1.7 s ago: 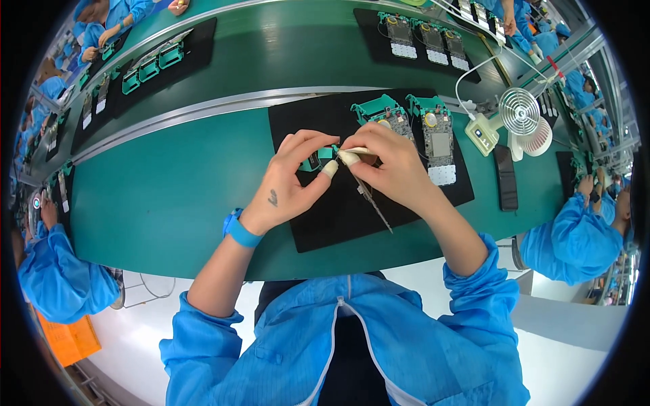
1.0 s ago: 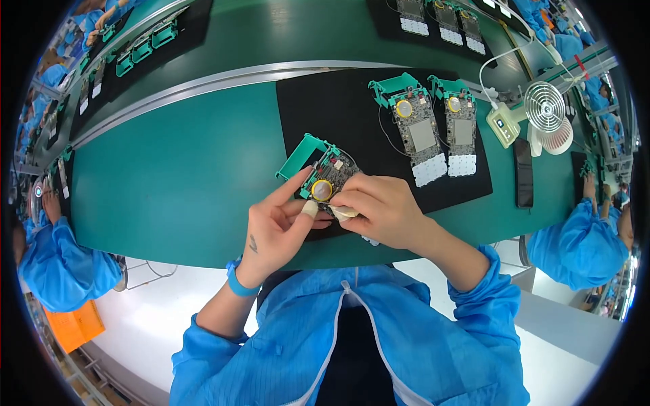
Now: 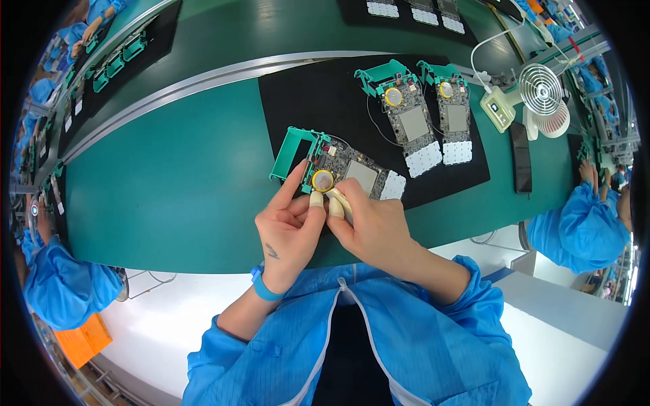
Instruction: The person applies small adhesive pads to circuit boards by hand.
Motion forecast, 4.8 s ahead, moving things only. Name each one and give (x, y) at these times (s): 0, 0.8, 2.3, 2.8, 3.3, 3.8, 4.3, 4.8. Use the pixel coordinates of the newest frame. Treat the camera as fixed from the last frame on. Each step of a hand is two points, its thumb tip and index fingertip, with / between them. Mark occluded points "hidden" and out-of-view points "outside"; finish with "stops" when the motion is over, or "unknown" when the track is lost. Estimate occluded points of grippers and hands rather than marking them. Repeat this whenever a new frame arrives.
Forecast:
circuit board with green bracket: (345, 173) (345, 169) (368, 166) (375, 166) (364, 155) (363, 151) (388, 157) (381, 152)
cream plastic pry tool: (341, 200) (340, 199) (355, 202) (370, 200) (382, 189) (401, 162) (421, 134) (396, 132)
left hand: (318, 205)/(302, 162) (318, 204)/(303, 160) (344, 197)/(318, 142) (353, 194)/(324, 135) (347, 176)/(327, 121) (345, 179)/(323, 117) (326, 164)/(320, 108) (350, 147)/(362, 113)
right hand: (329, 214)/(335, 194) (328, 213)/(338, 197) (347, 212)/(359, 194) (362, 208)/(372, 192) (392, 197)/(383, 182) (381, 206)/(375, 192) (410, 147)/(408, 127) (384, 142)/(387, 124)

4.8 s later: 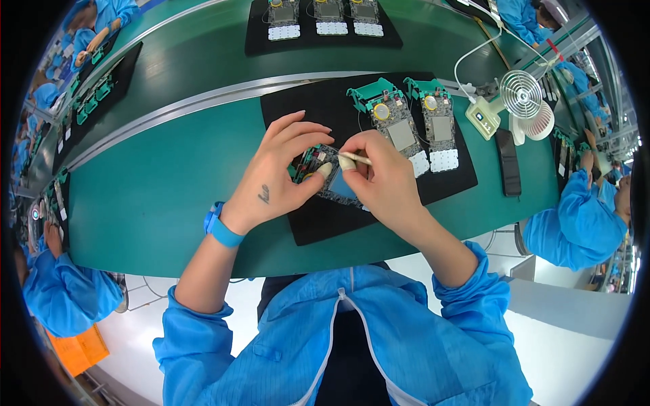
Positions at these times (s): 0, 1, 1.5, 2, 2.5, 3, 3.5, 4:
circuit board with green bracket: (333, 179) (326, 173) (338, 169) (346, 168) (358, 144) (413, 106) stops
circuit board with green bracket: (396, 129) (396, 129) (396, 129) (396, 129) (403, 122) (380, 131) (360, 145) (359, 146)
cream plastic pry tool: (355, 157) (350, 163) (336, 167) (375, 152) (420, 108) (400, 116) (394, 162) (376, 178)
left hand: (317, 173)/(327, 143) (322, 161)/(328, 144) (324, 160)/(330, 148) (320, 156)/(324, 121) (328, 153)/(307, 114) (340, 128)/(334, 105) (357, 184)/(350, 179) (356, 182)/(347, 184)
right hand: (346, 167)/(347, 152) (335, 176)/(347, 153) (328, 174)/(341, 159) (370, 165)/(368, 150) (416, 109)/(420, 100) (394, 120)/(393, 111) (387, 170)/(388, 154) (371, 189)/(379, 174)

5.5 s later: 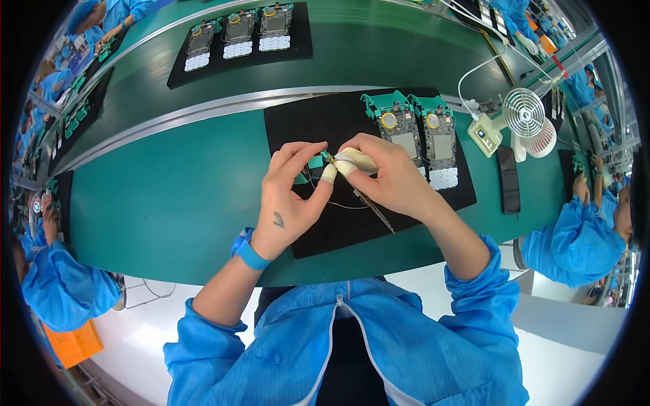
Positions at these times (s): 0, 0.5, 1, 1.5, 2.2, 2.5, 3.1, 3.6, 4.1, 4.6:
circuit board with green bracket: (348, 181) (352, 177) (348, 174) (350, 179) (324, 201) (323, 203) (333, 196) (338, 193) (338, 193) (335, 178)
cream plastic pry tool: (357, 158) (352, 151) (365, 178) (354, 167) (334, 225) (330, 231) (342, 220) (334, 219) (332, 219) (340, 203)
left hand: (323, 180)/(325, 146) (327, 168)/(327, 144) (325, 167)/(327, 144) (317, 177)/(327, 145) (290, 232)/(282, 195) (300, 226)/(295, 190) (312, 224)/(302, 188) (314, 224)/(300, 186) unknown
right hand: (348, 172)/(343, 153) (346, 160)/(342, 147) (352, 186)/(343, 165) (356, 177)/(354, 162) (331, 231)/(327, 218) (331, 239)/(325, 224) (333, 234)/(336, 214) (323, 233)/(333, 218) (321, 233)/(332, 219) (340, 217)/(336, 194)

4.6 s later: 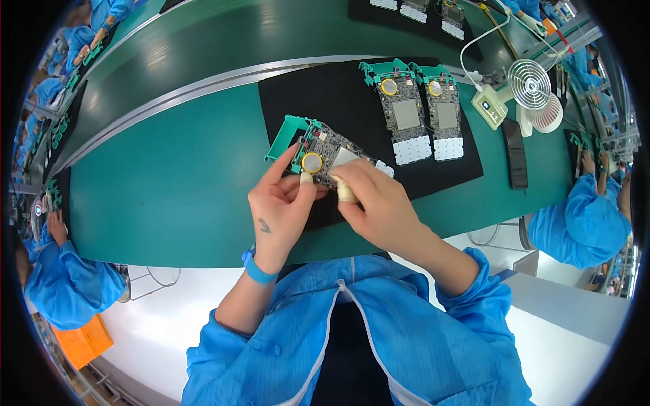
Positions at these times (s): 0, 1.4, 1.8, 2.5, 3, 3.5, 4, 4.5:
circuit board with green bracket: (333, 158) (337, 156) (333, 157) (332, 156) (342, 163) (337, 169) (333, 172) (330, 167)
cream plastic pry tool: (340, 184) (345, 182) (357, 172) (371, 152) (383, 136) (353, 143) (343, 148) (344, 158)
left hand: (312, 183)/(298, 148) (325, 176)/(303, 133) (325, 177)/(301, 131) (318, 174)/(304, 125) (300, 172)/(282, 125) (319, 164)/(326, 135) (321, 155)/(324, 137) (322, 156)/(324, 141)
right hand: (341, 199)/(335, 174) (337, 194)/(343, 178) (352, 188)/(349, 166) (351, 207)/(345, 202) (372, 148)/(371, 128) (350, 158)/(349, 139) (347, 161)/(344, 142) (329, 171)/(341, 151)

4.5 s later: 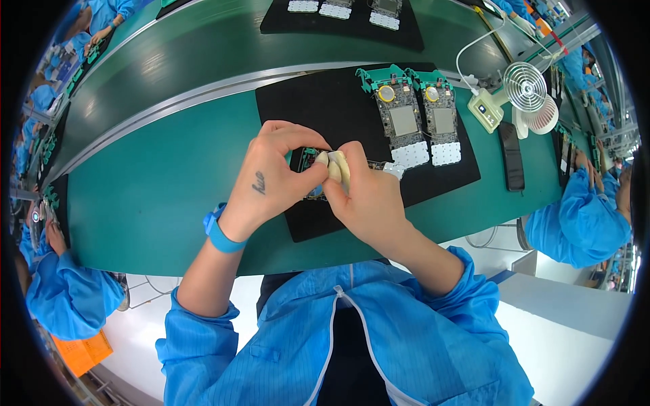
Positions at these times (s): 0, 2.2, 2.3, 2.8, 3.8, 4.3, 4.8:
circuit board with green bracket: (327, 175) (387, 116) stops
circuit board with green bracket: (442, 117) (328, 148) (328, 150) (327, 150) (317, 139) (337, 155) (340, 154)
cream plastic pry tool: (341, 165) (370, 173) (361, 182) (349, 182) (328, 141) (336, 130) (340, 126)
left hand: (319, 163)/(322, 149) (334, 187)/(327, 182) (333, 186)/(324, 184) (329, 187)/(320, 184) (311, 156)/(313, 117) (307, 149)/(308, 119) (317, 146)/(316, 121)
right hand: (326, 179)/(338, 159) (361, 181)/(366, 164) (352, 190)/(359, 174) (346, 190)/(353, 177) (331, 152)/(328, 129) (331, 143)/(326, 129) (335, 135)/(329, 124)

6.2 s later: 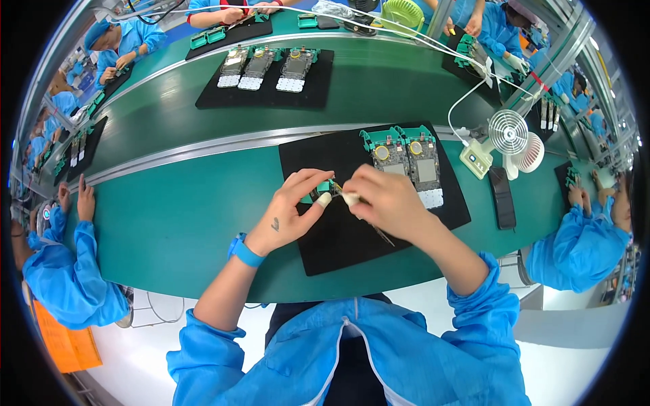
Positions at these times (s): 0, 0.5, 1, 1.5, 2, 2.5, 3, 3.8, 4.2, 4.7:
circuit board with green bracket: (347, 199) (333, 220) (329, 230) (335, 226) stops
cream plastic pry tool: (350, 195) (343, 229) (334, 250) (347, 237) (337, 246) (342, 242) (351, 251) (350, 248) (353, 247) (343, 247)
left hand: (322, 204)/(333, 176) (304, 242)/(306, 213) (311, 250)/(304, 218) (318, 250)/(307, 218) (319, 251)/(306, 218) (319, 249)/(306, 217) (327, 246)/(308, 209) stops
right hand: (354, 206)/(350, 194) (341, 238)/(335, 227) (338, 258)/(331, 245) (337, 252)/(338, 234) (329, 256)/(335, 242) (338, 255)/(337, 239) (353, 258)/(350, 242) (351, 257)/(351, 244) (341, 260)/(349, 241) (335, 259)/(343, 244)

